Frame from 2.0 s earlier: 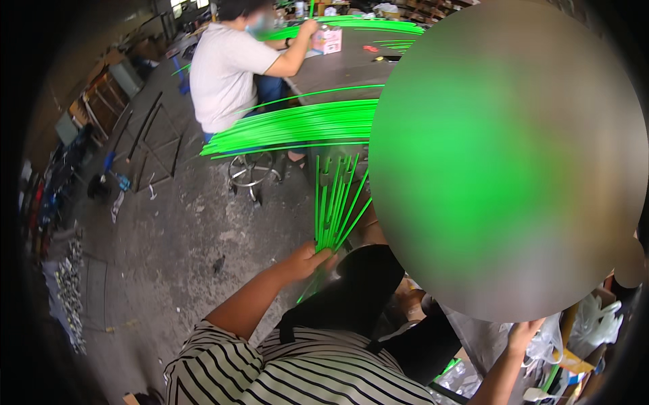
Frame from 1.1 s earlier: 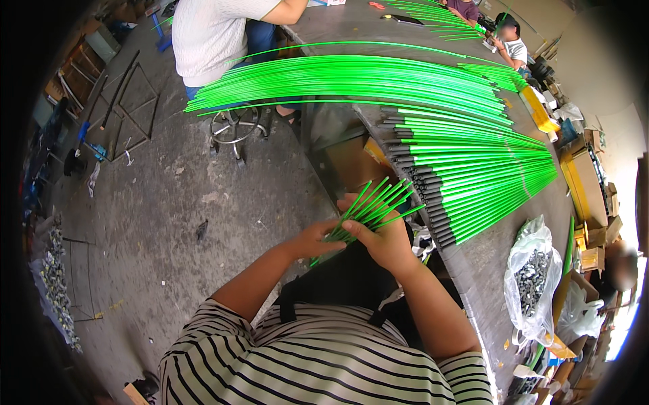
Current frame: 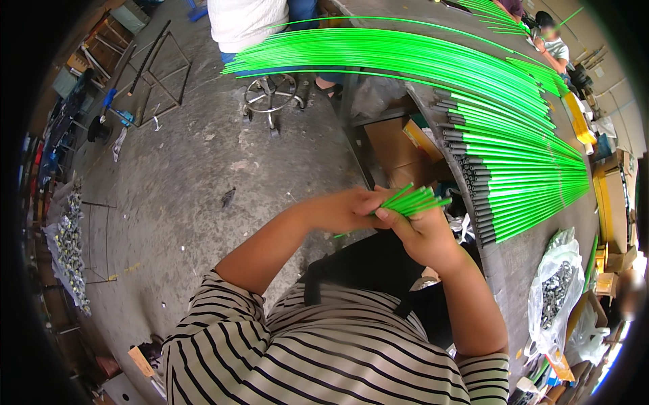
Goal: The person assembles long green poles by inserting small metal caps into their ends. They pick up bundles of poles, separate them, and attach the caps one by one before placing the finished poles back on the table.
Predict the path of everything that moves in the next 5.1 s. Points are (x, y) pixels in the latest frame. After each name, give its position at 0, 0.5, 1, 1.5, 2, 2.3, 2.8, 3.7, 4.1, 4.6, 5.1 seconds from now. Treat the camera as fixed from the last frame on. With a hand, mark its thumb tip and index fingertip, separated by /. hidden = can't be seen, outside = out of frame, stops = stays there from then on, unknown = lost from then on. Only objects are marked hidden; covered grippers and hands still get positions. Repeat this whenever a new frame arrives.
bundle of green poles with metal caps: (390, 207) (387, 200) (381, 200) (428, 206) (464, 272) (503, 299) (567, 129) hidden hidden hidden hidden
left hand: (384, 228)/(396, 214) (388, 224)/(405, 187) (381, 218)/(393, 201) (395, 227)/(402, 235) (313, 293)/(342, 288) (311, 279)/(312, 268) (447, 139)/(438, 122) (492, 131)/(479, 110) (467, 108)/(457, 100) (420, 91)/(416, 78) (370, 80)/(384, 55)
right hand: (379, 213)/(370, 206) (376, 208)/(371, 198) (376, 198)/(373, 195) (595, 118)/(577, 113) (634, 228)/(631, 218) (628, 280)/(627, 270) (529, 276)/(545, 267) (520, 272)/(533, 266) (522, 273)/(553, 268) (524, 274)/(537, 264) (525, 276)/(540, 271)

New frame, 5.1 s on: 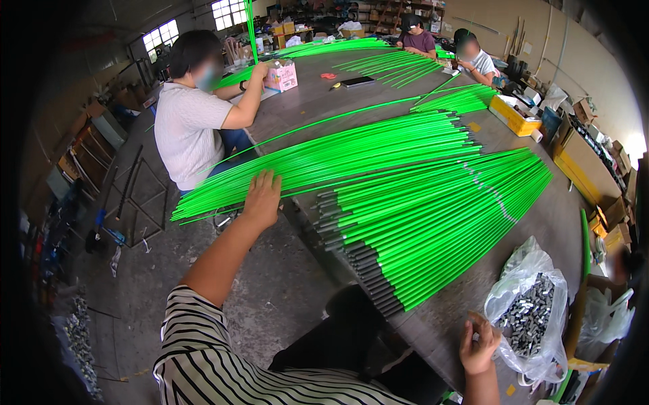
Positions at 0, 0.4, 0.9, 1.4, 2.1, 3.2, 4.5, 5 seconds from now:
left hand: (275, 202)/(278, 177) (274, 190)/(274, 180) (273, 197)/(275, 183) (304, 210)/(309, 197) (316, 221)/(315, 220) (333, 215)/(331, 215) (270, 224)/(273, 228) (289, 198)/(288, 180)

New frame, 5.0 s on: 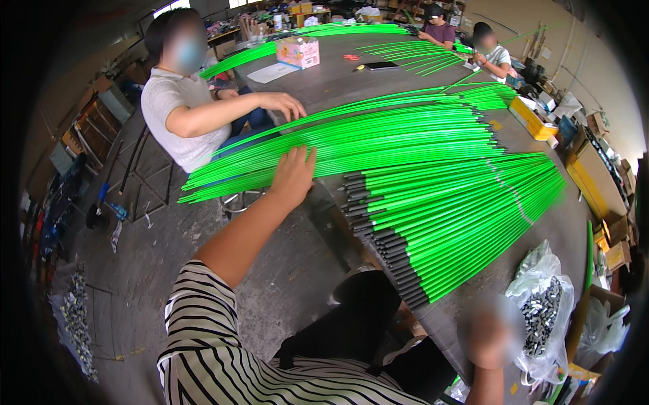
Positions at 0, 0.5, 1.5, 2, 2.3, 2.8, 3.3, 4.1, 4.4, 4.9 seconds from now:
bundle of long green poles: hidden hidden (401, 298) (145, 315) (96, 294) (90, 216) (298, 288) (306, 304) (346, 312) (398, 329)
left hand: (311, 177)/(312, 159) (301, 164)/(304, 155) (189, 258)/(185, 255) (56, 301)/(44, 238) unknown
right hand: (482, 324)/(487, 313) (479, 317)/(479, 316) (554, 279)/(556, 255) (302, 353)/(316, 339) (234, 345)/(242, 326) (152, 345)/(139, 236) (268, 279)/(272, 286) (294, 305)/(291, 301) (337, 324)/(326, 316) (403, 345)/(402, 322)

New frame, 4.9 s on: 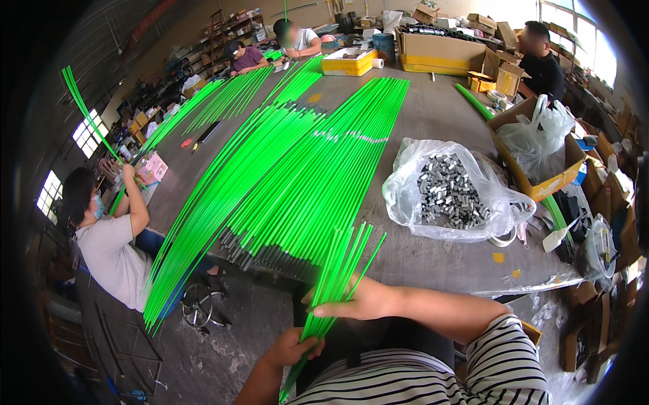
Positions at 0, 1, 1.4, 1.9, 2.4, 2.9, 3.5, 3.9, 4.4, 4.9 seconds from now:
bundle of long green poles: (324, 307) (341, 305) (340, 304) (339, 306) (341, 305) (345, 305) stops
small metal cap: hidden hidden hidden hidden hidden hidden hidden (428, 222) (424, 201) (422, 211)
left hand: (317, 338)/(321, 346) (334, 322)/(335, 330) (335, 321)/(335, 331) (334, 324)/(334, 331) (335, 324)/(338, 329) (338, 324)/(339, 330) stops
right hand: (319, 316)/(307, 301) (439, 202)/(437, 197) (428, 213)/(423, 206) (434, 194)/(434, 191) (429, 216)/(432, 214) (429, 210)/(428, 202) (427, 204)/(425, 204) (432, 223)/(429, 219) (430, 204)/(429, 198) (430, 211)/(430, 203)

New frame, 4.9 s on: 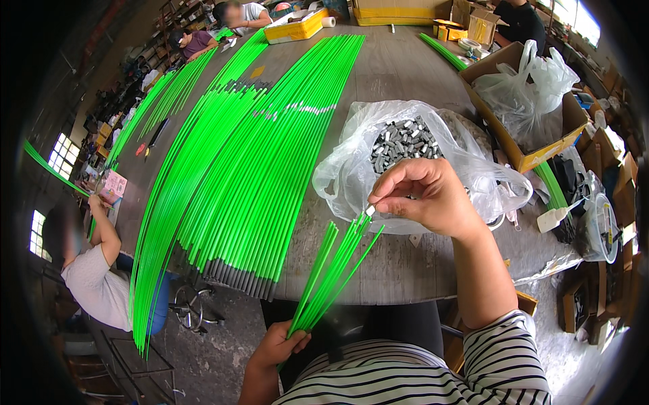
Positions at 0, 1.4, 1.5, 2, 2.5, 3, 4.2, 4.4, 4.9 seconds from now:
small metal cap: hidden (379, 191) (377, 197) (370, 215) hidden hidden hidden hidden hidden
small metal cap: hidden hidden hidden hidden hidden hidden hidden (376, 176) (368, 213)
right hand: (381, 208)/(379, 198) (389, 195)/(382, 189) (390, 197)/(382, 191) (386, 214)/(377, 207) (396, 197)/(395, 193) (382, 198)/(380, 191) (389, 206)/(390, 197) (383, 185)/(381, 180) (379, 212)/(377, 205)

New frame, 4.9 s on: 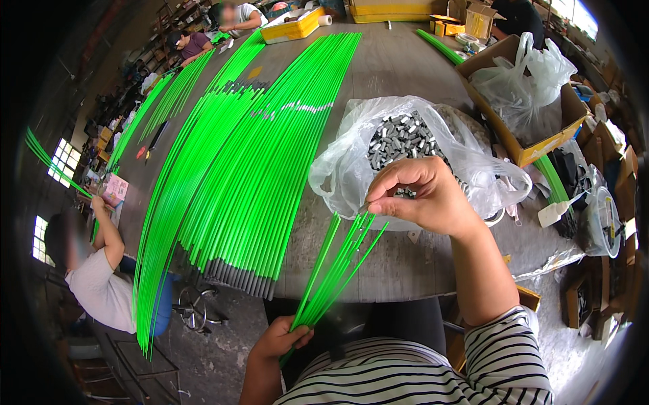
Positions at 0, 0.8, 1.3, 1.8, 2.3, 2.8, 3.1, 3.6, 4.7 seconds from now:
bundle of long green poles: (312, 306) (311, 304) (310, 303) (311, 304) (312, 303) (315, 304) (318, 304) (318, 304) (328, 306)
small metal cap: hidden hidden (378, 168) (360, 209) hidden hidden hidden hidden hidden
small metal cap: hidden hidden hidden hidden hidden (375, 182) (369, 215) (366, 226) hidden
right hand: (375, 209)/(372, 201) (398, 189)/(398, 188) (383, 182)/(377, 174) (369, 215)/(365, 204) (406, 196)/(403, 194) (385, 193)/(381, 183) (383, 216)/(376, 207) (378, 226)/(371, 216) (380, 201)/(374, 194)

